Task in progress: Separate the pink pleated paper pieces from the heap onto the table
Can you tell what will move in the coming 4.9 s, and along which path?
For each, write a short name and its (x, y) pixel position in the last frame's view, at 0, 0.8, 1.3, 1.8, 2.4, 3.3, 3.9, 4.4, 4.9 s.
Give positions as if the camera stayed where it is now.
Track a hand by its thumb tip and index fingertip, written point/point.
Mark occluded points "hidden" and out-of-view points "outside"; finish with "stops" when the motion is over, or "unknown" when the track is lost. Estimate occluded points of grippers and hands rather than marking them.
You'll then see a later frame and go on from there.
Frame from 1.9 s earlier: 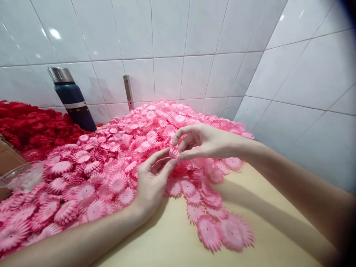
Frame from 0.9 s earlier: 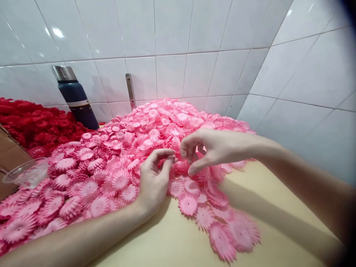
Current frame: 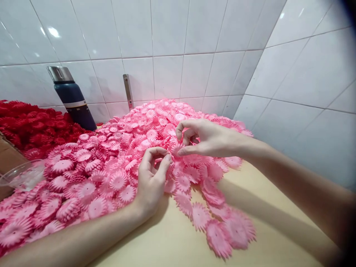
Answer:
small stack of pink pleated paper pieces: (175, 151) (176, 150) (174, 150) (171, 154) (171, 158) (174, 155) (175, 159) stops
left hand: (170, 156)/(168, 154) (176, 159)/(174, 152) (179, 157)/(172, 152) (179, 158)/(169, 152) (184, 162)/(173, 155) (182, 159)/(167, 151) (186, 164)/(176, 156) (182, 161)/(173, 155) (177, 158)/(173, 155)
right hand: (180, 156)/(183, 143) (179, 150)/(175, 141) (176, 148)/(179, 141) (171, 158)/(180, 146) (173, 165)/(178, 149) (179, 158)/(176, 149) (178, 161)/(177, 155) (178, 162)/(175, 157) (179, 161)/(178, 166)

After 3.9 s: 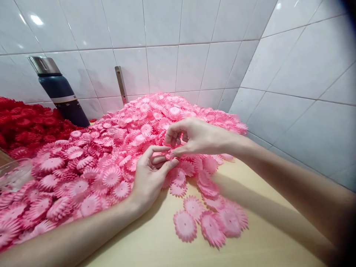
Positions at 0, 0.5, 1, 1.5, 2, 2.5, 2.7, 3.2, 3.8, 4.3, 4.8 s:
small stack of pink pleated paper pieces: (170, 154) (167, 153) (168, 153) (210, 59) hidden hidden hidden hidden hidden hidden hidden
stack of pink pleated paper pieces: hidden hidden hidden (178, 164) (172, 158) (175, 168) (175, 166) (176, 163) (178, 165) (181, 169) (178, 164)
left hand: (181, 159)/(171, 151) (176, 156)/(167, 150) (171, 152)/(167, 150) (184, 163)/(174, 150) (175, 155)/(171, 169) (180, 159)/(175, 179) (184, 160)/(176, 178) (182, 162)/(175, 175) (189, 164)/(178, 178) (191, 170)/(180, 182) (183, 162)/(175, 176)
right hand: (172, 156)/(171, 150) (172, 156)/(169, 152) (174, 156)/(173, 161) (213, 63)/(212, 66) (186, 117)/(186, 119) (181, 175)/(174, 168) (180, 171)/(175, 170) (187, 165)/(180, 162) (188, 167)/(181, 170) (201, 145)/(200, 147) (189, 165)/(185, 158)

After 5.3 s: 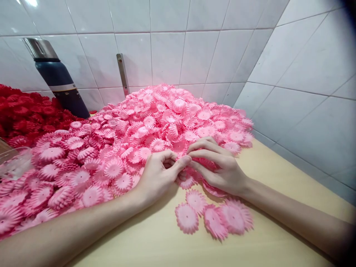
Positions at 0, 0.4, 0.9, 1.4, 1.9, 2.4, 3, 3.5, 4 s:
left hand: (195, 159)/(184, 171) (195, 160)/(186, 168) (193, 155)/(185, 166) (188, 154)/(179, 168) (191, 156)/(183, 164) (190, 155)/(178, 172) (197, 164)/(184, 174) (196, 161)/(183, 175) (199, 166)/(191, 169)
right hand: (191, 160)/(187, 160) (194, 154)/(192, 157) (195, 149)/(196, 152) (206, 138)/(206, 140) (193, 157)/(191, 160) (191, 163)/(192, 156) (192, 162)/(188, 162) (188, 167)/(188, 160) (192, 162)/(190, 164)

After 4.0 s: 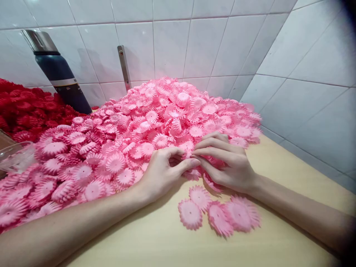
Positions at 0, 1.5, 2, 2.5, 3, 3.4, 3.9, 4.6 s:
left hand: (203, 162)/(195, 165) (193, 150)/(186, 147) (194, 152)/(186, 165) (198, 153)/(191, 164) (196, 156)/(192, 160) (197, 159)/(190, 151) (198, 154)/(186, 151) (197, 152)/(185, 151)
right hand: (196, 157)/(194, 159) (196, 153)/(195, 150) (196, 156)/(195, 149) (196, 158)/(191, 158) (197, 155)/(191, 152) (198, 155)/(192, 150) (194, 161)/(190, 160) (202, 150)/(202, 153)

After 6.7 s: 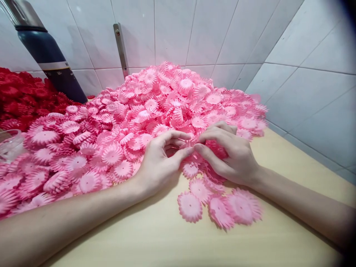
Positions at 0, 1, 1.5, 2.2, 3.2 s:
left hand: (197, 148)/(193, 142) (203, 152)/(191, 142) (193, 141)/(191, 138) (190, 137)/(182, 137) (193, 147)/(191, 146)
right hand: (197, 146)/(198, 148) (199, 146)/(195, 148) (230, 122)/(227, 129) (213, 133)/(211, 136) (226, 122)/(224, 126)

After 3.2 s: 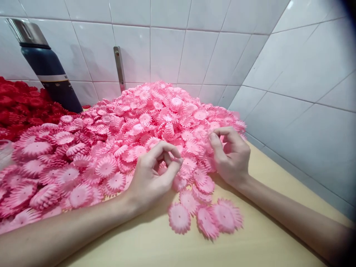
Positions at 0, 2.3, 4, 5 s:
left hand: (183, 160)/(181, 160) (206, 197)/(199, 198) (225, 235)/(196, 216) (194, 184)/(198, 175)
right hand: (210, 138)/(209, 141) (133, 71)/(149, 61) (191, 166)/(185, 155) unknown

